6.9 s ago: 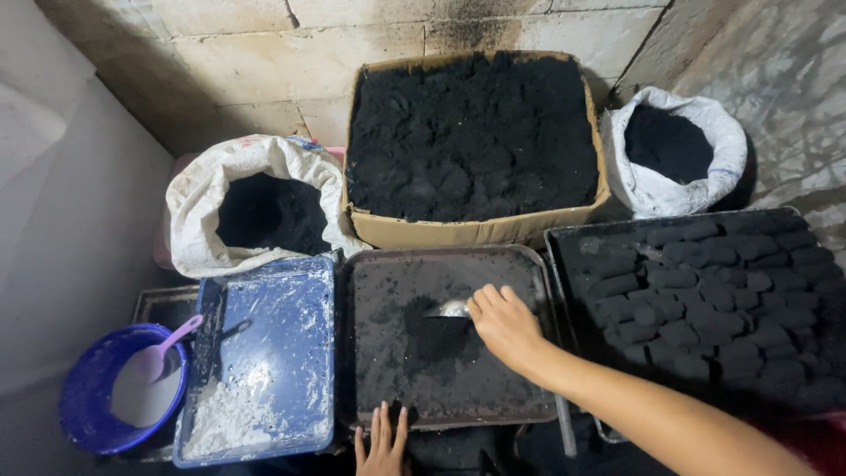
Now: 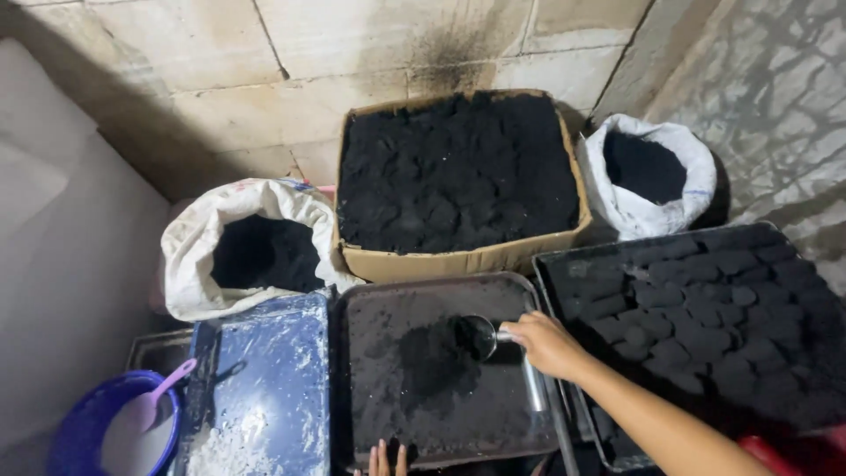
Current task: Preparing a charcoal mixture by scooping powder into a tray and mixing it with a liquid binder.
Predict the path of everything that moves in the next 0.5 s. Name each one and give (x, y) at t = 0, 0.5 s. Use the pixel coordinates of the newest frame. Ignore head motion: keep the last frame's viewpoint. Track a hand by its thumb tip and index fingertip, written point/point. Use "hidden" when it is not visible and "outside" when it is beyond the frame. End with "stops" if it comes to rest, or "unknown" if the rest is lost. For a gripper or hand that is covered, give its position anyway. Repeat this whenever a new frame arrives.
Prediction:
right hand: (516, 334)/(501, 329) (505, 326)/(480, 310)

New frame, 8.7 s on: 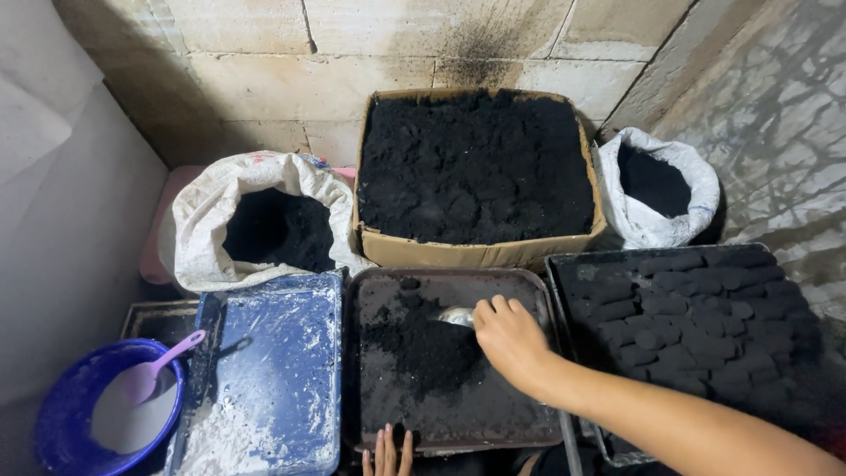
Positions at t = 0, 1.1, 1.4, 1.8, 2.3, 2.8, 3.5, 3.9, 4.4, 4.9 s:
metal scoop: (457, 317) (424, 283) (438, 313) (382, 315) (425, 324) (418, 336) (422, 305) (409, 301) (407, 309) (405, 332)
right hand: (500, 329)/(485, 319) (459, 292)/(449, 276) (480, 312)/(468, 306) (412, 316)/(406, 306) (457, 329)/(440, 316) (455, 340)/(433, 325) (454, 315)/(448, 308) (441, 308)/(429, 297) (444, 314)/(426, 302) (448, 340)/(421, 327)

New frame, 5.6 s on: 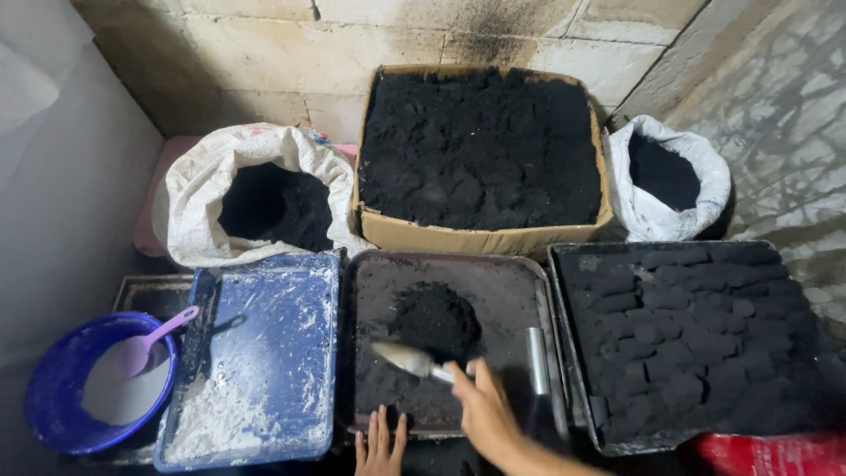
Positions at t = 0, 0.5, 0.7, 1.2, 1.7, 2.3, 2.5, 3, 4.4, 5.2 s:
metal scoop: (414, 361) (434, 362) (436, 399) (422, 397) (406, 377) (470, 391) (468, 371) (514, 363) (503, 170) (503, 170)
left hand: (394, 440)/(401, 413) (400, 448)/(404, 414) (399, 448)/(404, 414) (400, 455)/(406, 417) (400, 452)/(407, 415) (400, 453)/(407, 415) (397, 452)/(405, 415) (395, 439)/(406, 414) (401, 409)/(400, 399) (453, 357)/(411, 307)
right hand: (460, 393)/(448, 367) (480, 389)/(469, 368) (497, 406)/(475, 388) (490, 412)/(464, 392) (456, 411)/(448, 387) (511, 377)/(516, 384) (524, 395)/(509, 375) (530, 409)/(511, 408) (529, 249)/(532, 233) (441, 334)/(448, 322)

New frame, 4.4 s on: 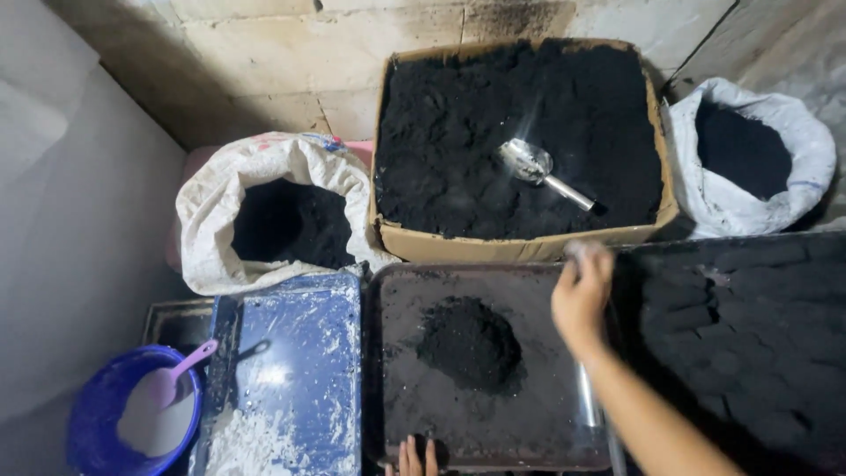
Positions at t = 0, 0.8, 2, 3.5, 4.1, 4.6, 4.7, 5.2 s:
left hand: (431, 448)/(429, 436) (486, 392)/(435, 337) (477, 387)/(438, 338) (475, 381)/(441, 337) (472, 379)/(440, 337) (488, 385)/(440, 337) stops
right hand: (571, 267)/(574, 248) (470, 371)/(478, 354) (458, 378)/(472, 364) (462, 378)/(465, 356) (462, 378)/(466, 353) (474, 374)/(472, 348) stops

